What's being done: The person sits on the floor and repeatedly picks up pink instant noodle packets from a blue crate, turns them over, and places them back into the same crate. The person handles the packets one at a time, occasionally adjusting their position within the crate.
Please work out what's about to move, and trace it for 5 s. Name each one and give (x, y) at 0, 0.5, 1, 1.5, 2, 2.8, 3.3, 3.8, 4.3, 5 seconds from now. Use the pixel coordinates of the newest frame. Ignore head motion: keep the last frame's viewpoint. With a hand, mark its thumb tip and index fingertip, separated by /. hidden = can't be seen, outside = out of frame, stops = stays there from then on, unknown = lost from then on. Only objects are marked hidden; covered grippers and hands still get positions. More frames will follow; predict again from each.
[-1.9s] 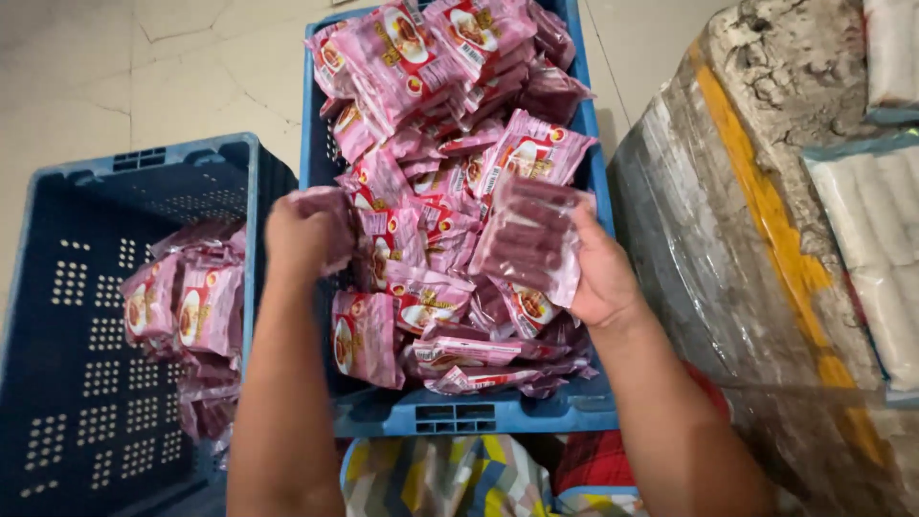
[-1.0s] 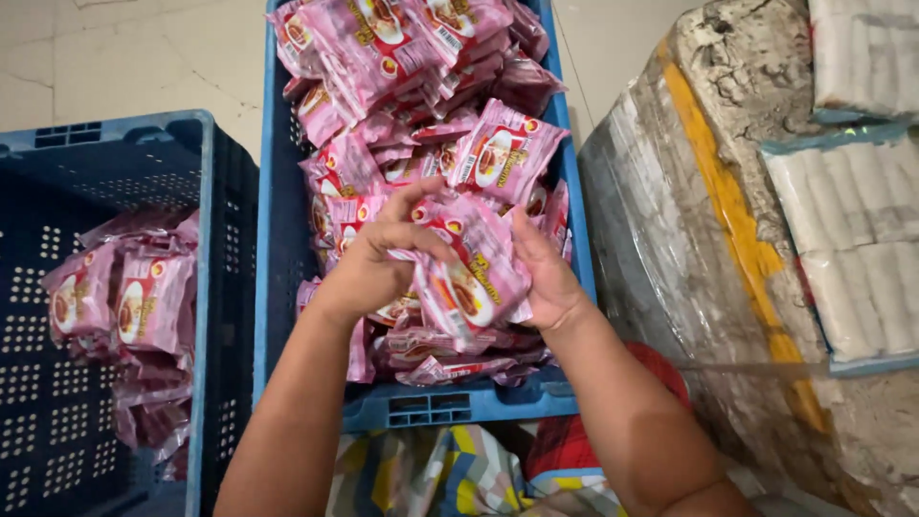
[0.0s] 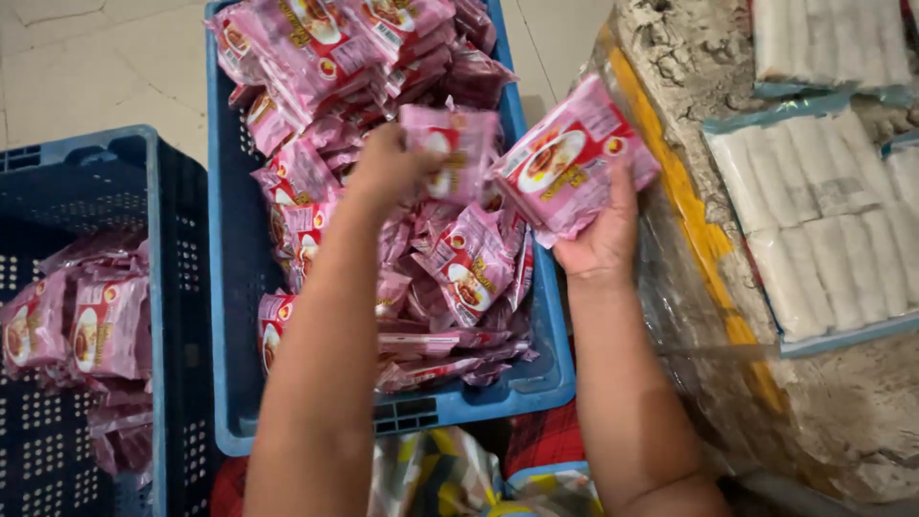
bunch of pink packets: (572, 161) (530, 187) (558, 166) (526, 183) (555, 165) (560, 157) (513, 191) (500, 188) (460, 218) (465, 84)
pink food packet: (448, 151) (520, 171) (562, 165) (531, 179) hidden hidden hidden hidden hidden hidden
pink food packet: (471, 263) (471, 263) (468, 267) (426, 209) (568, 169) (571, 160) hidden hidden hidden hidden
pink food packet: hidden hidden hidden hidden hidden (400, 206) (470, 174) (505, 192) (462, 219) hidden
left hand: (450, 161)/(428, 152) (503, 174)/(478, 151) (463, 281)/(442, 265) (403, 218)/(406, 159) (445, 150)/(432, 143) (367, 210)/(358, 192) (439, 153)/(410, 99) (475, 198)/(440, 143) (471, 238)/(410, 167) (469, 95)/(447, 71)
right hand: (624, 145)/(589, 133) (597, 157)/(515, 129) (615, 159)/(579, 127) (601, 169)/(516, 130) (605, 158)/(578, 127) (639, 142)/(588, 117) (591, 155)/(512, 128) (542, 165)/(497, 157) (470, 206)/(450, 189) (565, 163)/(575, 141)

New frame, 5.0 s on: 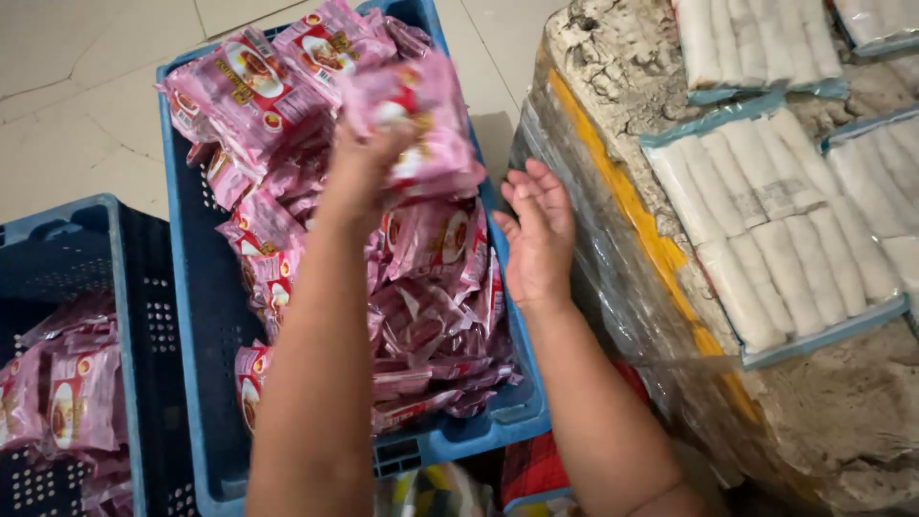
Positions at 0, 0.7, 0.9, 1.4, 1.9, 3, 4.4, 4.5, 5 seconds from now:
bunch of pink packets: (409, 126) (443, 134) (434, 138) (420, 136) (439, 133) (422, 134) stops
left hand: (413, 138)/(393, 113) (366, 230)/(358, 212) (363, 278)/(362, 261) (332, 276)/(333, 260) (297, 261)/(294, 247) (351, 279)/(339, 241) (283, 296)/(246, 289) (278, 296)/(231, 286) (276, 271)/(206, 228)
right hand: (521, 191)/(529, 166) (507, 166)/(526, 134) (478, 138)/(479, 112) (432, 118)/(427, 82) (436, 99)/(439, 52) (414, 265)/(422, 228) (398, 246)/(380, 247) (401, 241)/(381, 247) (414, 228)/(367, 235)

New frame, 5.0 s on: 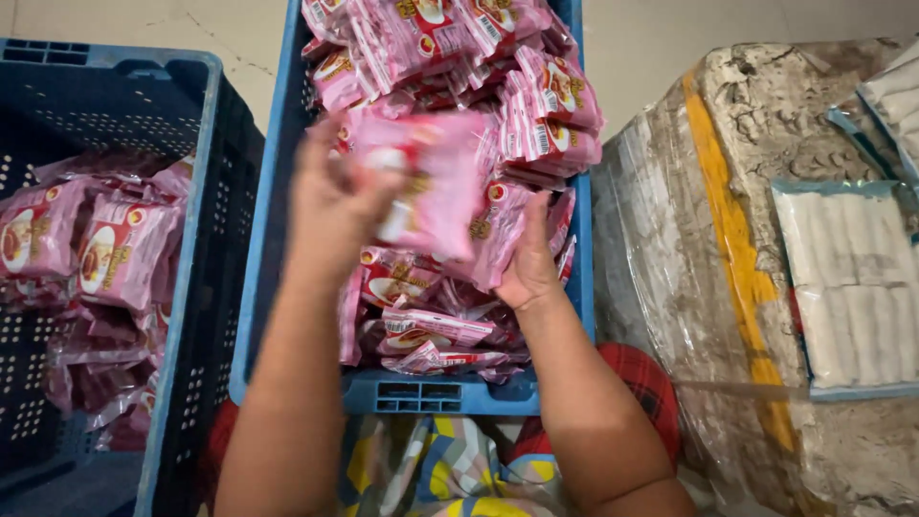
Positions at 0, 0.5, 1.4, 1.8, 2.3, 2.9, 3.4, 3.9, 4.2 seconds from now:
bunch of pink packets: (491, 230) (500, 210) (495, 219) (500, 213) (501, 213) (507, 219) (483, 220) (500, 209) (512, 206)
pink food packet: (419, 180) (511, 210) (504, 219) hidden hidden hidden hidden hidden hidden
pink food packet: (355, 148) (357, 154) (423, 164) (508, 215) (517, 215) hidden hidden hidden hidden
pink food packet: (401, 280) (401, 280) (401, 280) (401, 280) (400, 273) (493, 217) (509, 222) (536, 211) (555, 209)
left hand: (413, 181)/(350, 117) (351, 178)/(323, 165) (410, 145)/(393, 140) (422, 166)/(405, 145) (378, 277)/(371, 250) (495, 192)/(498, 169) (396, 142)/(377, 128) (359, 204)/(327, 185) (348, 226)/(340, 207)
right hand: (545, 187)/(480, 181) (538, 189)/(503, 186) (551, 180)/(490, 174) (547, 188)/(502, 185) (557, 190)/(517, 182) (560, 191)/(488, 181) (534, 194)/(490, 197) (558, 187)/(516, 183) (557, 184)/(518, 180)

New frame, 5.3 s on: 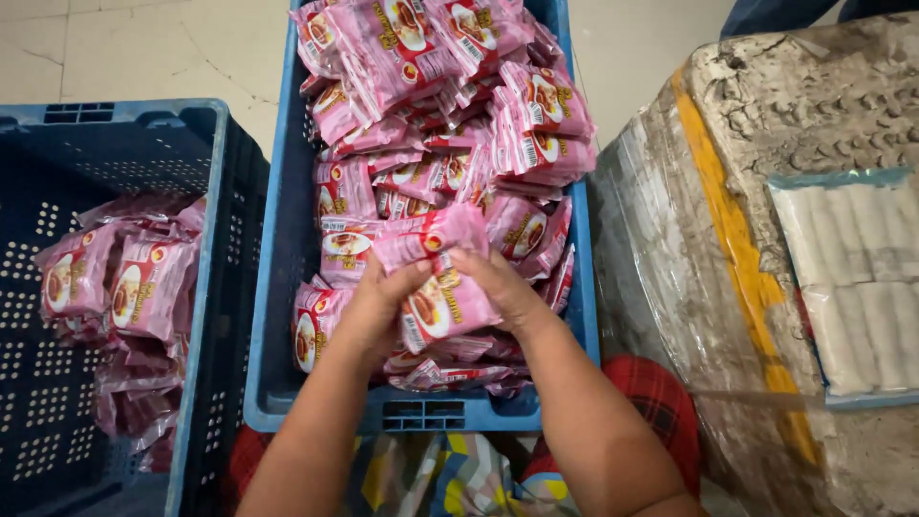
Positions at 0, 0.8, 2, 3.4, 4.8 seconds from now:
bunch of pink packets: (438, 276) (476, 140) stops
bunch of pink packets: hidden hidden (449, 332) (447, 227) (466, 239)
left hand: (432, 272)/(415, 245) (477, 122)/(425, 111) (412, 320)/(416, 312) (381, 344)/(323, 283) (353, 239)/(327, 230)
right hand: (449, 255)/(435, 241) (452, 268)/(446, 247) (465, 235)/(457, 228) (500, 197)/(457, 198) (497, 214)/(472, 216)

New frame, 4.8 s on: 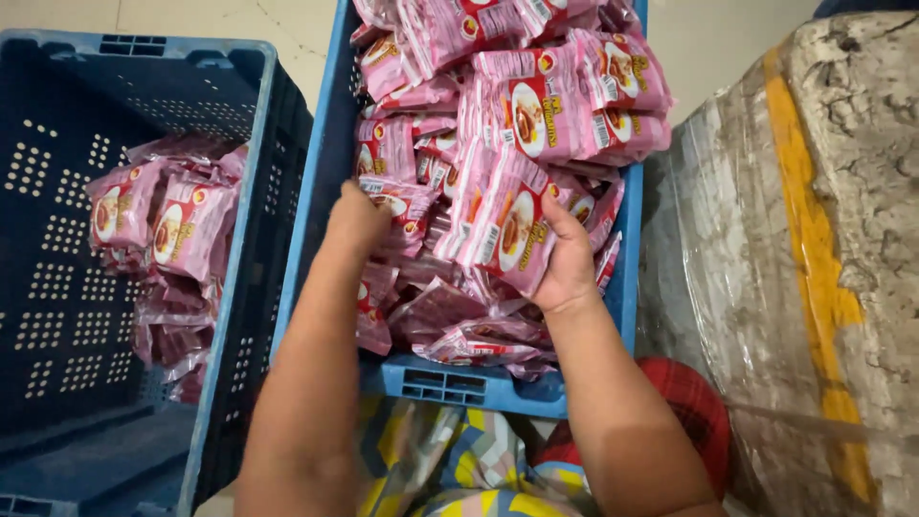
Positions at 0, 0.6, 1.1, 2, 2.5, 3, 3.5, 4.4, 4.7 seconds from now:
bunch of pink packets: (503, 218) (492, 220) (485, 224) (508, 217) (486, 241) (487, 235) (503, 225) (495, 223) (476, 208)
pink food packet: (398, 211) (352, 179) (486, 218) (527, 215) (497, 241) hidden hidden hidden hidden
pink food packet: hidden hidden hidden (419, 232) (419, 170) (492, 235) (524, 229) (499, 226) hidden
pink food packet: hidden hidden (383, 157) (383, 157) (383, 157) (383, 157) (388, 158) (366, 125) (478, 199)
left hand: (385, 206)/(360, 193) (348, 175)/(317, 154) (471, 245)/(445, 228) (434, 233)/(415, 235) (392, 184)/(376, 170) (450, 242)/(454, 242) (392, 196)/(370, 174) (352, 144)/(348, 155) (522, 193)/(492, 180)
right hand: (539, 195)/(512, 194) (538, 198)/(502, 200) (512, 211)/(483, 206) (550, 184)/(519, 185) (559, 177)/(497, 186) (568, 184)/(480, 185) (568, 186)/(524, 184) (554, 184)/(502, 187) (579, 213)/(510, 178)

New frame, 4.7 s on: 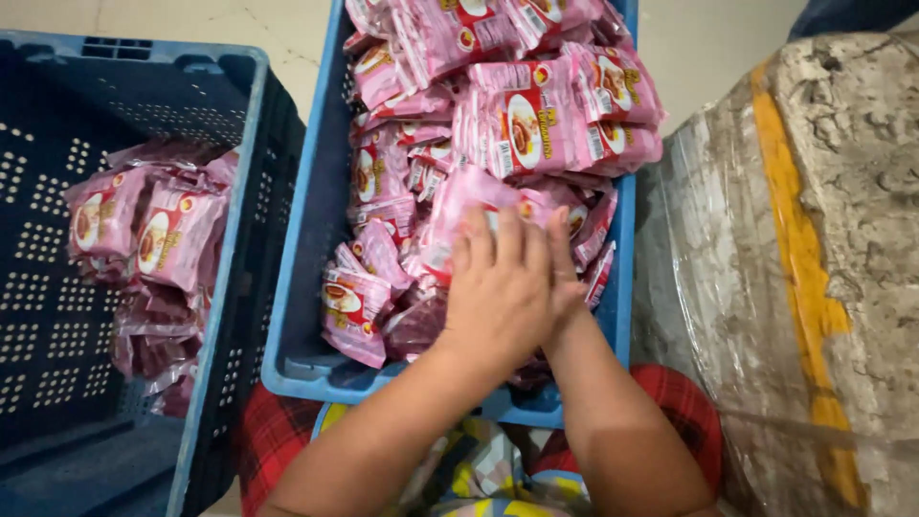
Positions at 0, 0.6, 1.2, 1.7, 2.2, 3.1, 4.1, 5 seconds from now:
bunch of pink packets: (471, 223) (510, 226) (503, 234) (500, 242) (492, 250) (480, 243) outside outside
pink food packet: (474, 215) (537, 235) (516, 242) hidden hidden hidden hidden hidden
pink food packet: (381, 254) (383, 257) (363, 221) (449, 246) (495, 253) (496, 250) hidden hidden
left hand: (518, 208)/(488, 195) (387, 269)/(371, 240) (362, 242)/(351, 222) (433, 192)/(437, 173) (451, 211)/(412, 166) (394, 232)/(384, 192) (423, 265)/(416, 235) (422, 272)/(418, 258)
right hand: (574, 229)/(504, 192) (586, 204)/(532, 187) (577, 193)/(520, 181) (552, 203)/(484, 192) (547, 191)/(480, 201) (520, 230)/(485, 223) outside outside

